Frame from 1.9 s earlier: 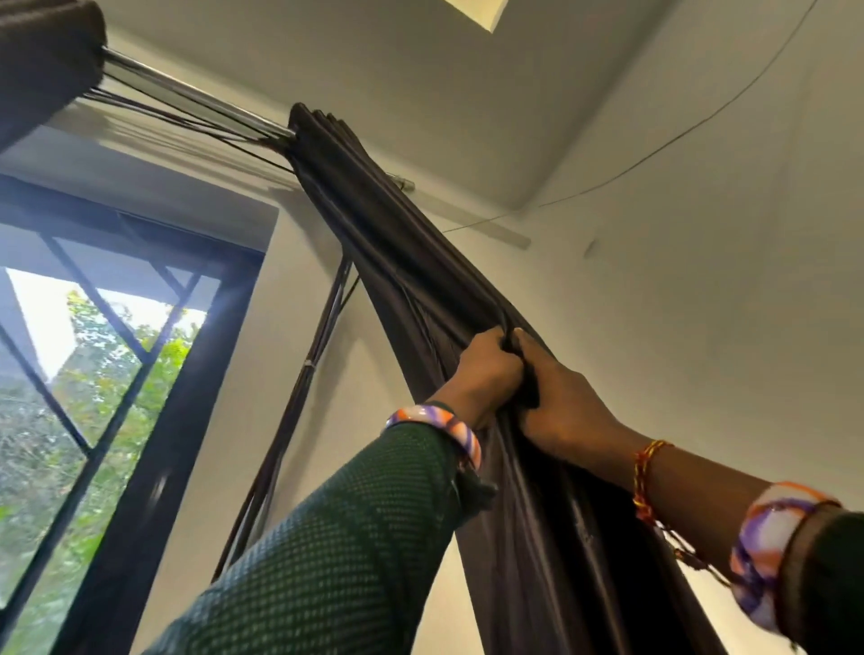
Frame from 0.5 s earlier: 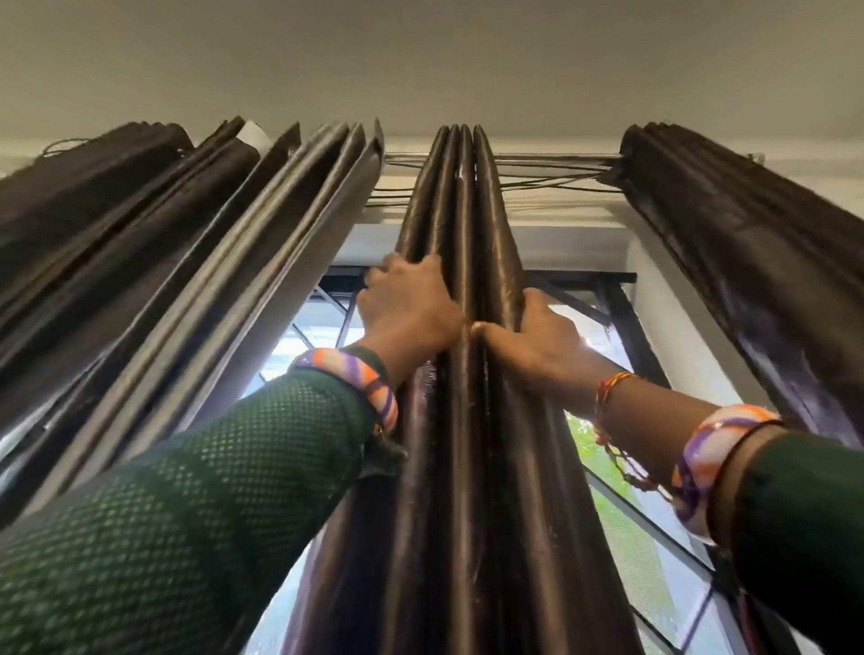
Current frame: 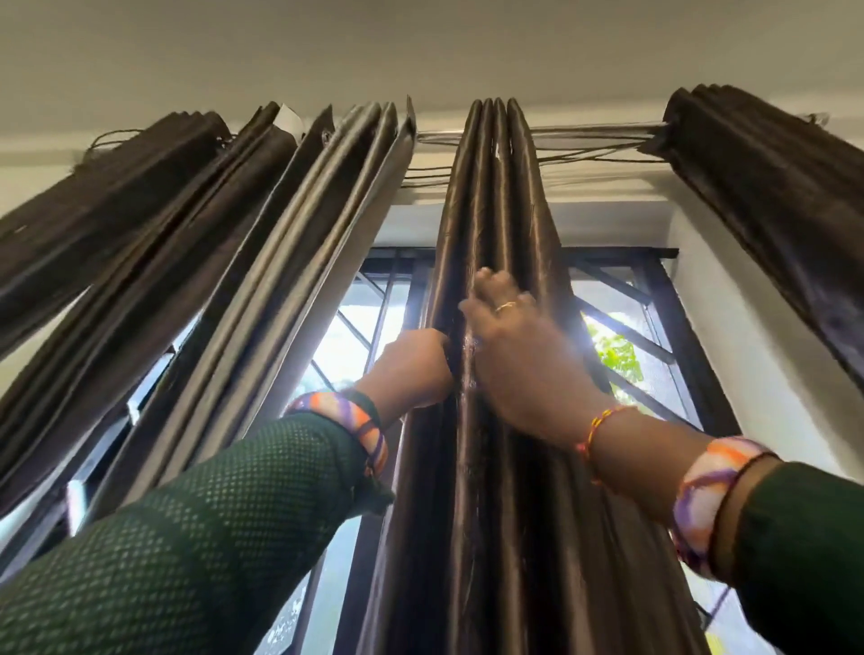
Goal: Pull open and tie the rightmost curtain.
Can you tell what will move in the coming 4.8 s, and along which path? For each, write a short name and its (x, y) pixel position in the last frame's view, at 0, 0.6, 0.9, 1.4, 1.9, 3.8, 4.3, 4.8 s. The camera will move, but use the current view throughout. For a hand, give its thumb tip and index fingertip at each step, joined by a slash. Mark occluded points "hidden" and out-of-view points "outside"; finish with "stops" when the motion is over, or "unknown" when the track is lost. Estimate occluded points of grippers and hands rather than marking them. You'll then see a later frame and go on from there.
dark brown curtain: (499, 405) outside outside hidden hidden hidden hidden hidden
left hand: (442, 367)/(448, 359) outside outside outside outside unknown
right hand: (478, 340)/(463, 292) outside/(513, 595) outside unknown

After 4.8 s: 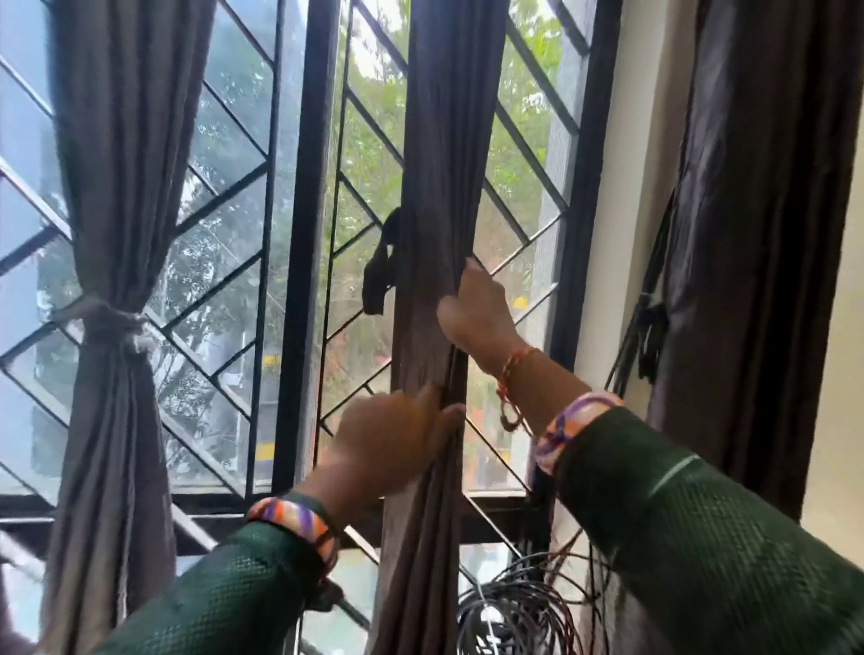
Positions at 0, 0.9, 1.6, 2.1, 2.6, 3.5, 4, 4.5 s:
dark brown curtain: (432, 324) (416, 252) (398, 191) (381, 196) (389, 216) (343, 195) (353, 182) (363, 181)
dark fabric curtain tie: (381, 267) (359, 212) hidden hidden (495, 171) (345, 106) (353, 89) (390, 105)
left hand: (463, 396)/(442, 383) (406, 164)/(394, 211) (368, 172)/(383, 176) (345, 189)/(362, 198) (356, 160)/(355, 194) (344, 113)/(349, 104) (361, 131)/(333, 129) (344, 159)/(356, 114)
right hand: (449, 303)/(448, 278) (414, 292)/(425, 237) (432, 255)/(421, 290) (408, 249)/(400, 255) (465, 176)/(470, 180) (347, 105)/(361, 45) (355, 86)/(359, 88) (378, 96)/(402, 117)

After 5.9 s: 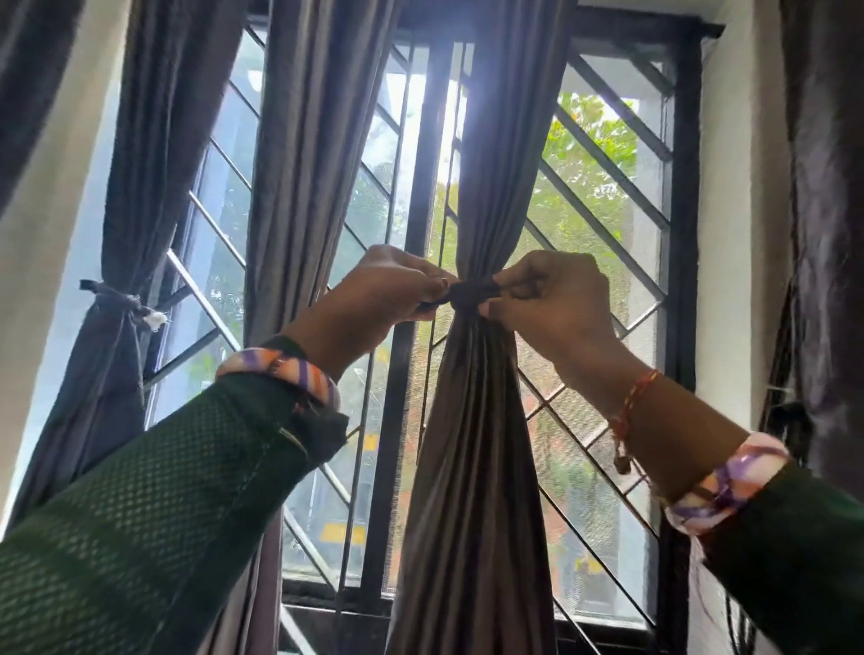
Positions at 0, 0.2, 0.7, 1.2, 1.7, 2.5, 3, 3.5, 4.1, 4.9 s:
dark brown curtain: (830, 284) (830, 284) (830, 284) (830, 284) outside outside outside outside outside outside
dark fabric curtain tie: (470, 293) (461, 289) (472, 316) hidden hidden hidden hidden hidden hidden hidden
left hand: (441, 288)/(450, 288) (421, 273)/(434, 267) (440, 236)/(443, 205) (660, 163)/(662, 148) outside (851, 469)/(835, 475) (800, 473)/(786, 483) outside outside/(853, 493) outside
right hand: (476, 302)/(492, 284) (478, 306)/(488, 291) (496, 294)/(479, 291) (742, 202)/(717, 203) outside (863, 541)/(840, 494) outside outside outside outside

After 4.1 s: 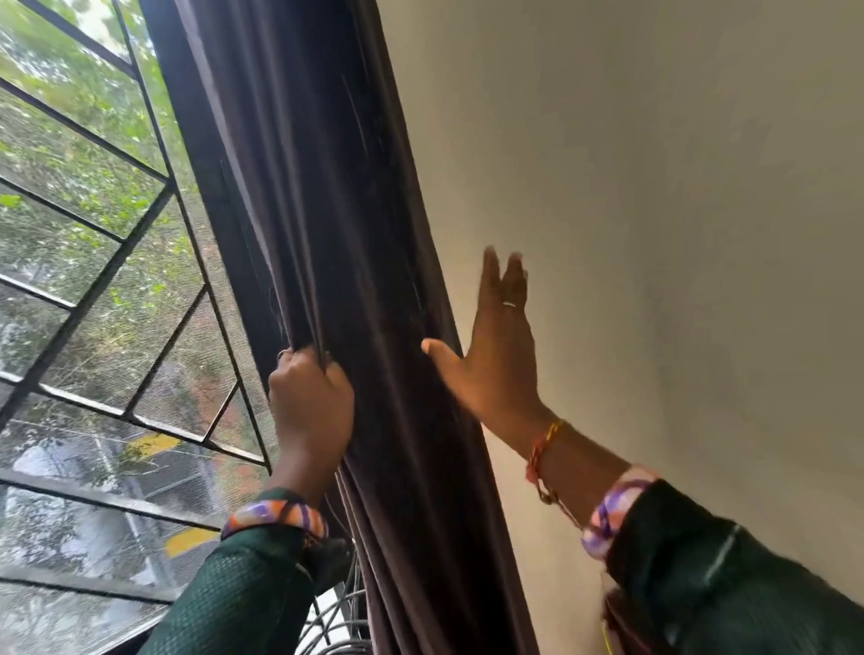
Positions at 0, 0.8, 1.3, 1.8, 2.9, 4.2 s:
dark brown curtain: (378, 338) (355, 350) (374, 294) (388, 264) (307, 290) (330, 274)
dark fabric curtain tie: (324, 299) (324, 299) (324, 299) (348, 316) (273, 321) hidden
left hand: (320, 358)/(315, 366) (349, 352)/(338, 350) (422, 327)/(394, 312) (360, 288)/(345, 290) (312, 289)/(309, 280) (281, 268)/(270, 268)
right hand: (423, 339)/(489, 248) (381, 473)/(357, 409) (302, 235)/(327, 231) (382, 242)/(380, 234) (351, 145)/(284, 232) (400, 251)/(399, 261)

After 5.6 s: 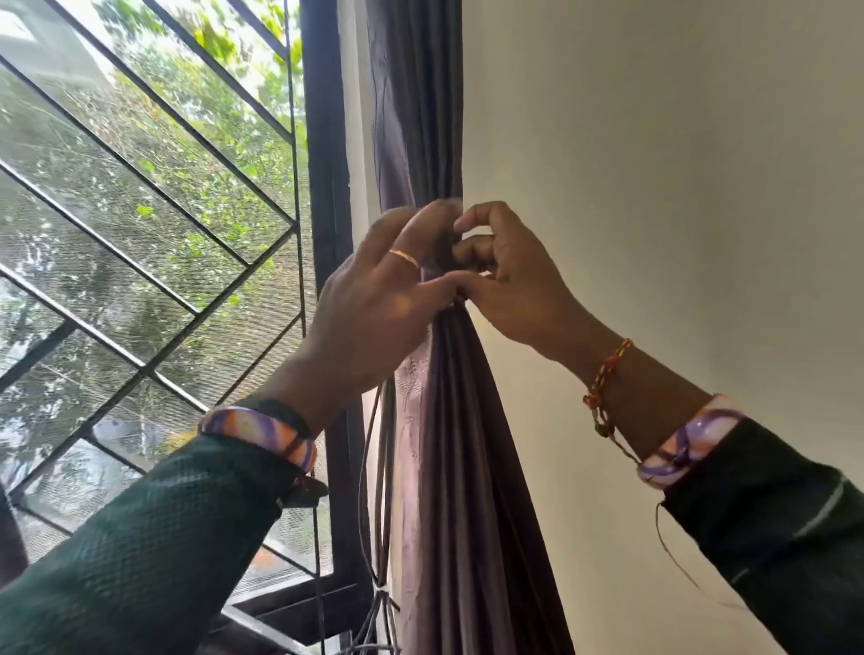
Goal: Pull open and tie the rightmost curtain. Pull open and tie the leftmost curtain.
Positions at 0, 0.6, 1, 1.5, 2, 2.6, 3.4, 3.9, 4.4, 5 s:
dark brown curtain: (443, 338) (442, 332) (442, 338) (427, 338) (415, 335) (423, 344) (423, 344) (423, 344) hidden hidden
dark fabric curtain tie: (452, 263) (442, 270) (440, 241) (437, 260) (426, 275) (400, 298) (429, 310) (419, 322) hidden hidden
left hand: (456, 275)/(460, 226) (440, 282)/(440, 268) (437, 260)/(423, 268) (424, 278)/(410, 257) (417, 280)/(400, 280) (399, 278)/(395, 298) (393, 312)/(396, 309) (186, 378)/(189, 399) unknown
right hand: (439, 277)/(451, 229) (437, 265)/(438, 263) (444, 221)/(440, 210) (435, 234)/(429, 232) (432, 258)/(428, 252) (395, 300)/(407, 297) (458, 306)/(461, 290) (227, 336)/(219, 373) unknown

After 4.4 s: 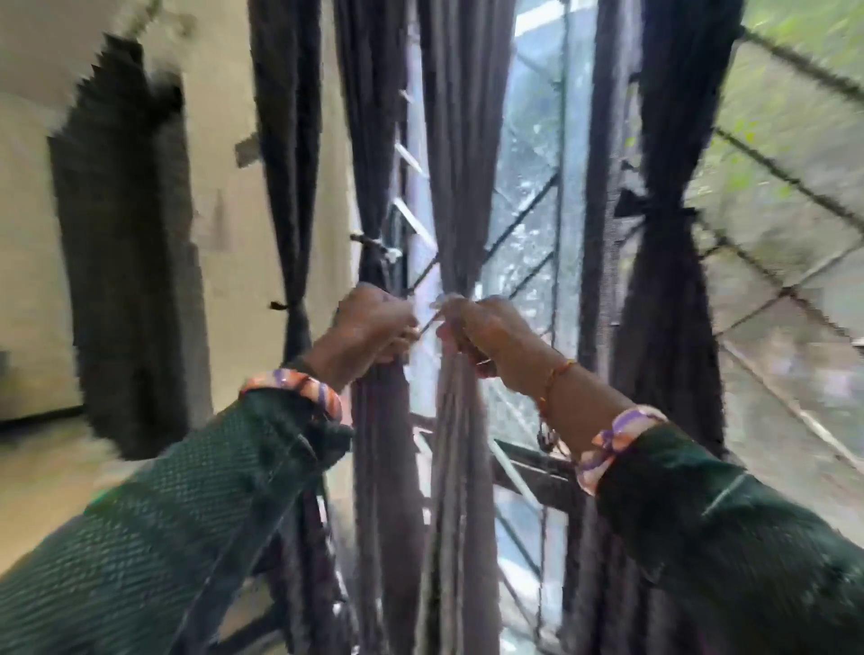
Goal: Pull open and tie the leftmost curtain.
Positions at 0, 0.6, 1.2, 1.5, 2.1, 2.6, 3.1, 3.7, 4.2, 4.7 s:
left hand: (420, 307)/(422, 324) (192, 331)/(197, 343) (164, 297)/(167, 305) (117, 289)/(120, 298) (58, 279)/(65, 284) (16, 270)/(20, 273) (22, 268)/(20, 272) (69, 253)/(72, 256) (88, 237)/(89, 238) (98, 221)/(86, 216)
right hand: (449, 294)/(443, 330) (218, 318)/(208, 343) (186, 292)/(178, 307) (136, 284)/(129, 294) (73, 282)/(66, 289) (33, 273)/(30, 278) (40, 267)/(41, 271) (84, 254)/(81, 257) (104, 242)/(111, 241) (117, 229)/(108, 212)

